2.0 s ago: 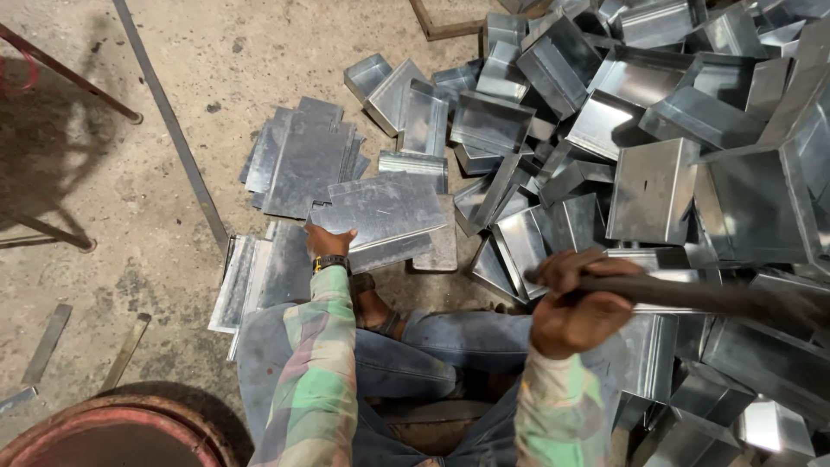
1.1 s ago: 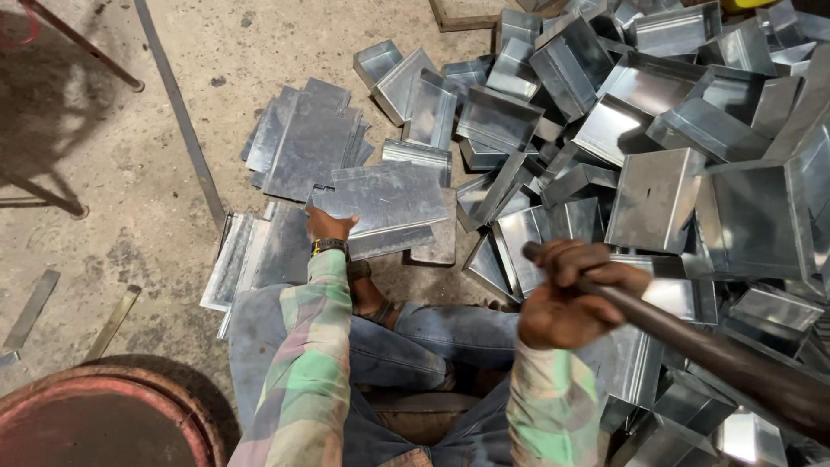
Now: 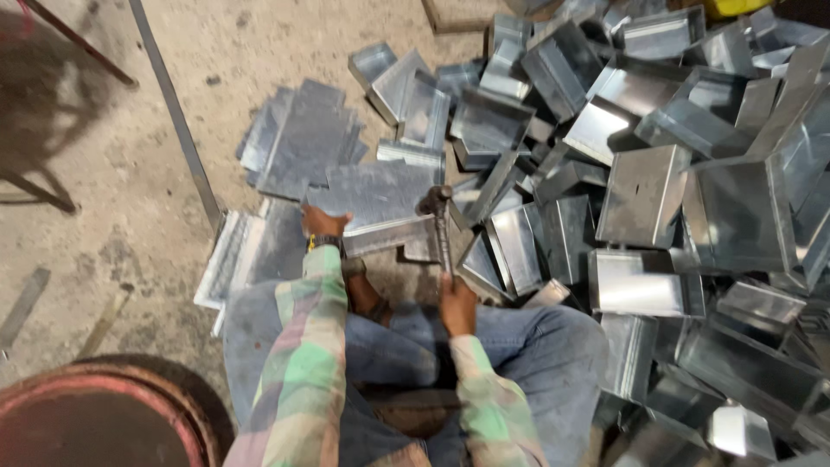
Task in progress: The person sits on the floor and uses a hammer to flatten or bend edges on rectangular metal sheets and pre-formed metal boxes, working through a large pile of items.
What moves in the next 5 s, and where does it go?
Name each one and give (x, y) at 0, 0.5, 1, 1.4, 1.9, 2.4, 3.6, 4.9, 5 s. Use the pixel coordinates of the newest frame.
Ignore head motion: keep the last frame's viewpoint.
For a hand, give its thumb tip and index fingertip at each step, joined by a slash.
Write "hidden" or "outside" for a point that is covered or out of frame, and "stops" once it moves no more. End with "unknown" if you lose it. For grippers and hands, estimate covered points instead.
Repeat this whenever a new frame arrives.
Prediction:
hammer with dark handle: (442, 233) (690, 294) (499, 221) (567, 258) (547, 217) (465, 231) (468, 237) (450, 237) (463, 225)
right hand: (445, 278)/(447, 287) (668, 305)/(652, 266) (495, 257)/(481, 273) (498, 266)/(488, 275) (522, 262)/(501, 263) (464, 262)/(454, 277) (457, 262)/(447, 282) (450, 271)/(445, 283) (461, 267)/(453, 280)

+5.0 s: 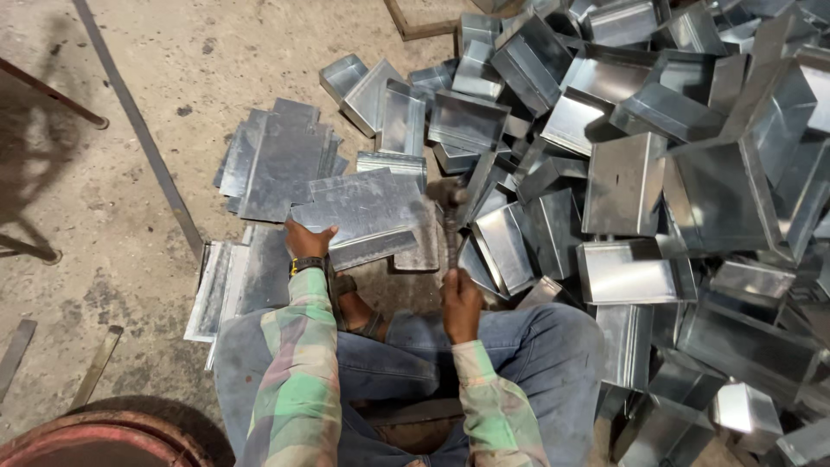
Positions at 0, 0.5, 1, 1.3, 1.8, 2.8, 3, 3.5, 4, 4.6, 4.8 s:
hammer with dark handle: (450, 231) (465, 230) (443, 231) (447, 244) (445, 245) (435, 247) (438, 243) (434, 243) (463, 246) (447, 242) (440, 244)
notched flat metal sheet: (359, 215) (362, 212) (361, 211) (362, 216) (362, 212) (265, 163) stops
notched flat metal sheet: (261, 270) (261, 270) (261, 270) (261, 270) (261, 270) (261, 270) (305, 255) (311, 259) (368, 218) (396, 246) (389, 246)
left hand: (336, 226)/(294, 222) (337, 227)/(292, 223) (338, 227)/(294, 224) (337, 223)/(292, 221) (305, 221)/(290, 222) (250, 225)/(237, 234) (295, 259)/(260, 261) (285, 257)/(276, 258) (359, 236)/(364, 219) (414, 282)/(421, 268) (406, 295)/(398, 274)
right hand: (452, 274)/(447, 287) (459, 271)/(451, 284) (444, 274)/(447, 277) (442, 275)/(444, 285) (442, 277)/(442, 289) (432, 278)/(436, 291) (434, 274)/(435, 289) (432, 274)/(435, 285) (468, 272)/(456, 289) (448, 272)/(444, 284) (442, 275)/(442, 285)

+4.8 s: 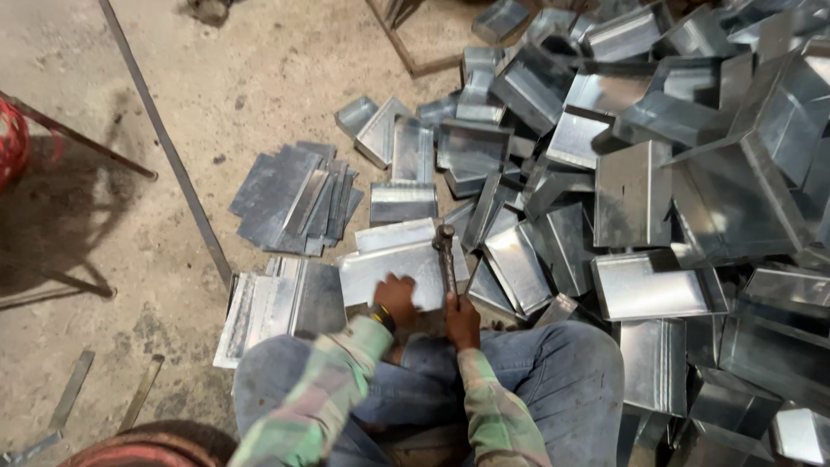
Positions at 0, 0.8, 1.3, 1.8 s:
hammer with dark handle: (447, 262) (479, 249) (647, 310) (532, 237)
left hand: (414, 314)/(406, 293) (354, 257)/(320, 260) (356, 259)/(322, 260) (360, 261)/(311, 259)
right hand: (449, 294)/(451, 304) (476, 283)/(466, 298) (562, 323)/(535, 297) (519, 276)/(504, 283)

